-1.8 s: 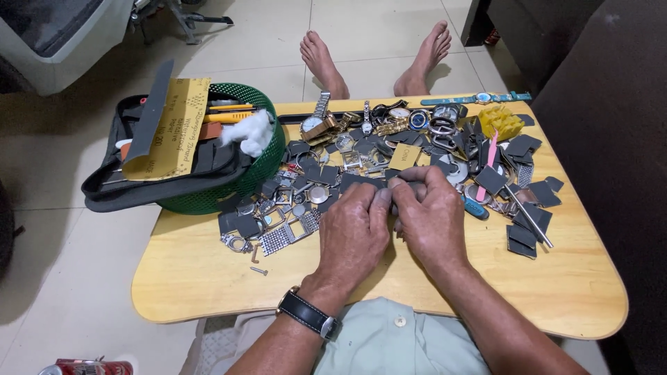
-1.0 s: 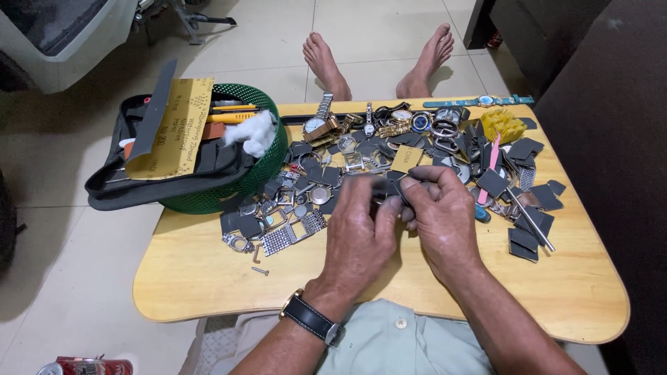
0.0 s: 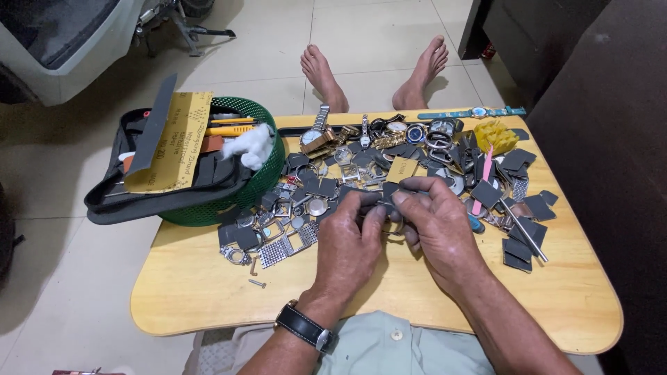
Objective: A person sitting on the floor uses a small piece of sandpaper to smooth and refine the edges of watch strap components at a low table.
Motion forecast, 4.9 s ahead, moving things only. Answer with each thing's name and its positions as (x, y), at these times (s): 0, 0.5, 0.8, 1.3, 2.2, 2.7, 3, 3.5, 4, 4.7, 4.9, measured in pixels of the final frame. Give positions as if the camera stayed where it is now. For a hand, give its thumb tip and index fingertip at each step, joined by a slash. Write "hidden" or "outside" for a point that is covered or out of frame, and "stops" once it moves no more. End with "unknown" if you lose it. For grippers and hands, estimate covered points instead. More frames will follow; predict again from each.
small dark sandpaper piece: (392, 194) (389, 192) (390, 193) (410, 196) (389, 194) (390, 196) stops
small silver metal watch case: (391, 217) (394, 218) (387, 213) (375, 199) (389, 212) stops
left hand: (377, 210)/(380, 201) (380, 212)/(386, 205) (378, 212)/(383, 204) (376, 210)/(371, 198) (385, 219)/(391, 216) (385, 221)/(392, 217) (382, 221)/(388, 217) (387, 224)/(392, 222) (387, 223)/(391, 222) (385, 223)/(387, 228) (385, 224)/(387, 229)
right hand: (399, 197)/(404, 183) (396, 191)/(402, 179) (395, 194)/(399, 183) (413, 189)/(422, 178) (398, 190)/(399, 184) (401, 196)/(402, 191) (399, 200)/(399, 192) (402, 200)/(405, 191) (406, 199)/(408, 190) (399, 201)/(402, 195) (399, 204)/(402, 197)

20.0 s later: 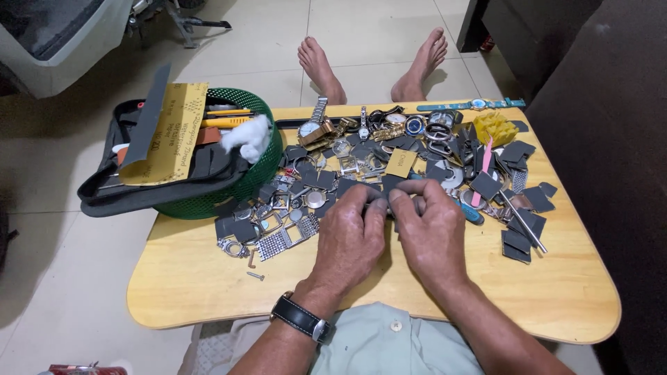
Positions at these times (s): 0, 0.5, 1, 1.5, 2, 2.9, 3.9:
small silver metal watch case: (388, 208) (386, 208) (386, 205) (387, 204) (387, 200) (380, 194) (381, 198)
right hand: (401, 196)/(399, 189) (399, 196)/(398, 188) (398, 186)/(395, 180) (400, 183)/(397, 175) (400, 176)/(397, 172) (393, 194)/(392, 187) (396, 187)/(390, 182)

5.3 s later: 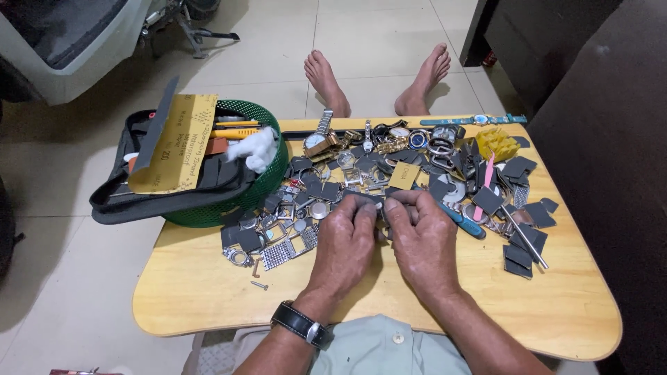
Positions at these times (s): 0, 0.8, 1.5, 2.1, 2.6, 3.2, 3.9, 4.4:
small silver metal watch case: (379, 208) (383, 211) (385, 214) (380, 209) (390, 218) (381, 210) (380, 215) (390, 225)
left hand: (368, 207)/(384, 214) (372, 211)/(386, 215) (374, 216)/(386, 218) (366, 209)/(380, 211) (383, 213)/(390, 224) (378, 206)/(384, 222) (370, 205)/(386, 219) (377, 215)/(390, 222)
right hand: (393, 204)/(391, 198) (397, 202)/(394, 196) (398, 203)/(394, 198) (395, 204)/(392, 200) (400, 197)/(397, 189) (405, 194)/(404, 188) (390, 196)/(388, 197) (391, 197)/(387, 201)

